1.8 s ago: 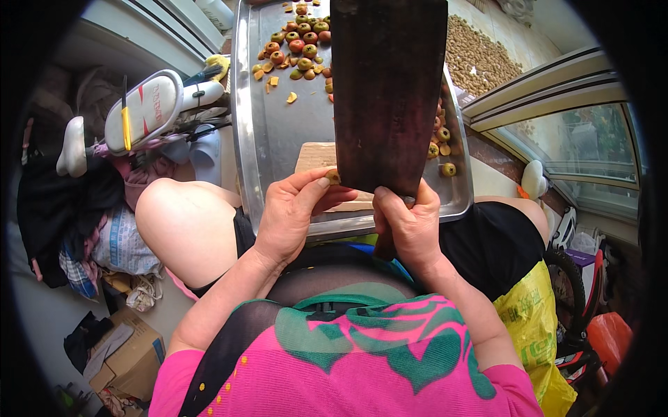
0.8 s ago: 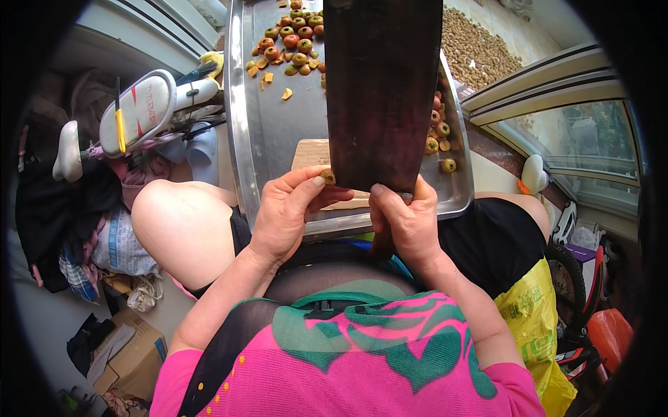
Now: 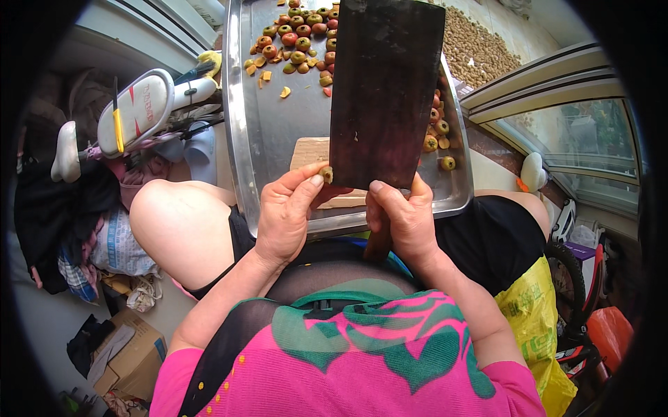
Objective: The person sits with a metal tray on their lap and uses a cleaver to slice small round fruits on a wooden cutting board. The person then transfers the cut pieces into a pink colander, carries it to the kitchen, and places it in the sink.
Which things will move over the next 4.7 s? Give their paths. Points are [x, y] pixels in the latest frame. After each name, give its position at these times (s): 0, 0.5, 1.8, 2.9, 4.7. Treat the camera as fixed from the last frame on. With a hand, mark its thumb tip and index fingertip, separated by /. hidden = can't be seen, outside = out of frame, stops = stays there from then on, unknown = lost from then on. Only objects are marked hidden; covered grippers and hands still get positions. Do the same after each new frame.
cleaver with wooden handle: [384, 109] [393, 108] [404, 103] [462, 106] [479, 124]
large metal tray: [326, 102] [326, 102] [326, 102] [326, 102] [351, 94]
small fruit piece: [326, 174] [329, 167] [295, 174] hidden hidden
pile of small round fruits and slices: [308, 44] [308, 44] [308, 44] [308, 44] [373, 73]
left hand: [318, 176]/[335, 162] [321, 174]/[334, 156] [282, 173]/[299, 161] [151, 251]/[129, 244] [252, 169]/[256, 161]
right hand: [376, 184]/[377, 183] [379, 180]/[380, 174] [387, 170]/[392, 168] [444, 151]/[446, 153] [467, 154]/[474, 145]

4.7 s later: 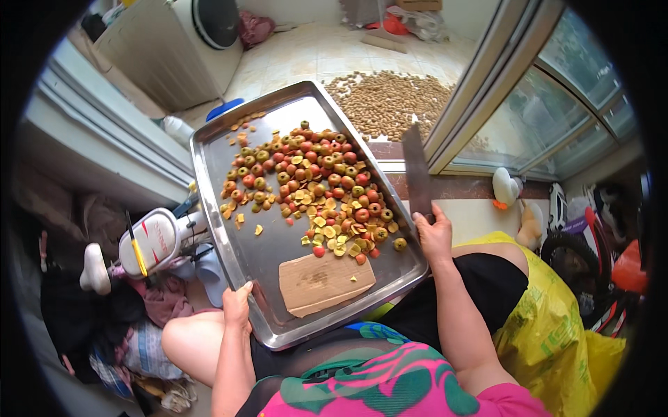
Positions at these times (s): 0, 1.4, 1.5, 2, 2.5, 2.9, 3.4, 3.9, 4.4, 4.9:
cleaver with wooden handle: [419, 182] [360, 207] [355, 213] [381, 173] [410, 130] [353, 105] [258, 184] [303, 144] [236, 166] [242, 155]
large metal tray: [303, 208] [266, 188] stops
pile of small round fruits and slices: [313, 186] [248, 142] [251, 141] [254, 145] [271, 150] [270, 159] [253, 160] [251, 165] stops
left hand: [249, 283]/[251, 276] [220, 278]/[229, 273] [223, 279]/[227, 268] [226, 281]/[230, 271] [243, 273]/[248, 271] [254, 272]/[257, 270] [259, 268]/[264, 266] [266, 265]/[271, 266] [264, 267]/[270, 268] [272, 265]/[273, 264]
right hand: [417, 214]/[422, 203] [351, 219]/[363, 203] [348, 206]/[357, 188] [298, 184]/[298, 177] [411, 149]/[405, 147] [374, 141]/[376, 118] [293, 201]/[285, 185] [321, 182]/[324, 159] [262, 197]/[262, 174] [266, 182]/[266, 159]

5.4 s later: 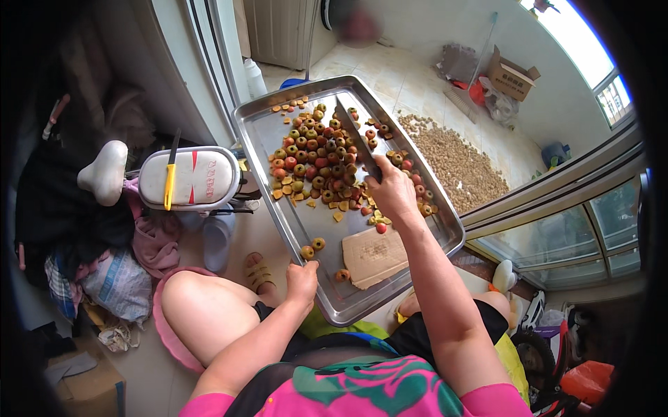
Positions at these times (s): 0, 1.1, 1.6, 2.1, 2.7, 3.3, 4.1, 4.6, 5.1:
cleaver with wooden handle: [360, 146] [349, 181] [435, 245] [400, 223] [363, 256] [462, 248] [506, 256] [491, 241] [488, 237]
left hand: [312, 261]/[317, 264] [313, 259]/[315, 258] [310, 258]/[314, 260] [314, 257]/[316, 264] [309, 256]/[312, 259] [310, 254]/[314, 256] [149, 260]/[151, 256] [160, 315]/[147, 306] [156, 272]/[134, 244]
right hand: [368, 180]/[374, 160] [365, 221]/[371, 202] [439, 281]/[443, 267] [410, 264]/[415, 242] [388, 292]/[383, 271] [468, 277]/[466, 266] [511, 279]/[508, 278] [501, 261]/[495, 260] [497, 255]/[493, 255]

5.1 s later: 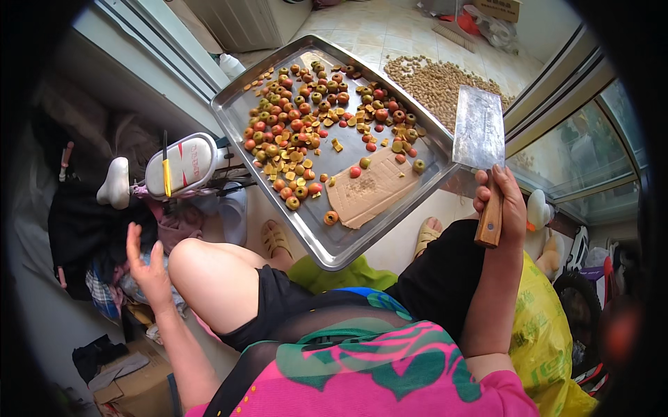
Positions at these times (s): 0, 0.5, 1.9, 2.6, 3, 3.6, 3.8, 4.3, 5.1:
cleaver with wooden handle: [481, 146] [493, 155] [466, 133] [478, 124] [480, 126] [469, 137] [468, 136] [466, 134] [501, 141]
pink plastic colander: [205, 325] [205, 325] [205, 325] [205, 325] [194, 305] [215, 292] [198, 300] [92, 280] [236, 40]
left hand: [155, 244]/[134, 225] [251, 191]/[249, 177] [263, 152]/[259, 144] [209, 300]/[208, 298] [231, 321]/[220, 323] [246, 333]/[253, 326] [236, 339]/[239, 333] [163, 329]/[165, 321] [188, 137]/[194, 132]
right hand: [499, 166]/[495, 168] [511, 172]/[503, 171] [486, 153]/[479, 152] [493, 141]/[492, 145] [492, 140]/[489, 143] [476, 148]/[476, 152] [473, 146]/[473, 149] [476, 149]/[474, 154] [512, 159]/[508, 156]

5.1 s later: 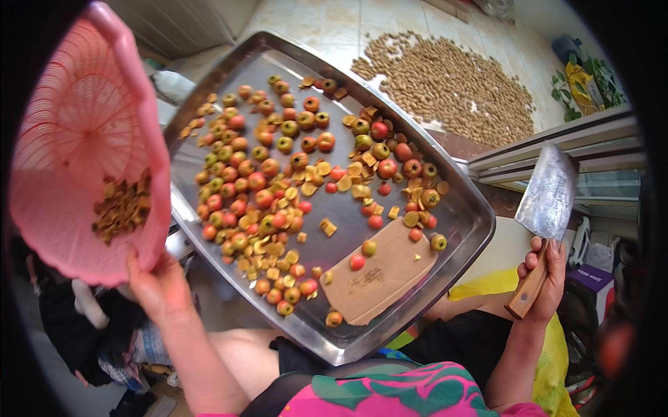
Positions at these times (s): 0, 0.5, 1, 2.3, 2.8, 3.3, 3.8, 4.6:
cleaver with wooden handle: [546, 211] [526, 192] [572, 219] hidden outside outside outside outside
pink plastic colander: [89, 156] [150, 103] hidden hidden hidden hidden outside outside
left hand: [127, 246]/[132, 232] [142, 243]/[155, 232] [52, 353]/[74, 318] unknown
right hand: [555, 242]/[550, 234] [510, 269]/[539, 236] [562, 330]/[583, 278] unknown

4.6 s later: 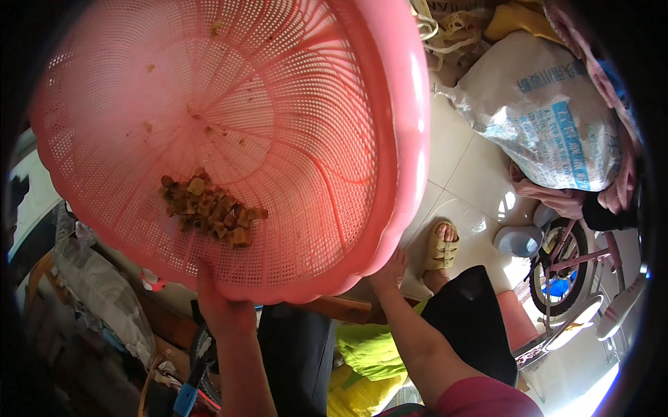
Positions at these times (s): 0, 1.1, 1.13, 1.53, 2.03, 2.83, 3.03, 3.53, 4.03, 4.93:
cleaver with wooden handle: [332, 308] outside outside hidden [74, 395] hidden hidden hidden hidden hidden
pink plastic colander: [230, 130] [55, 166] hidden hidden hidden hidden hidden hidden hidden hidden
left hand: [199, 262]/[210, 240] outside/[179, 380] outside/[159, 396] unknown
right hand: [374, 263]/[385, 235] [549, 322]/[554, 308] [556, 326]/[564, 307] unknown

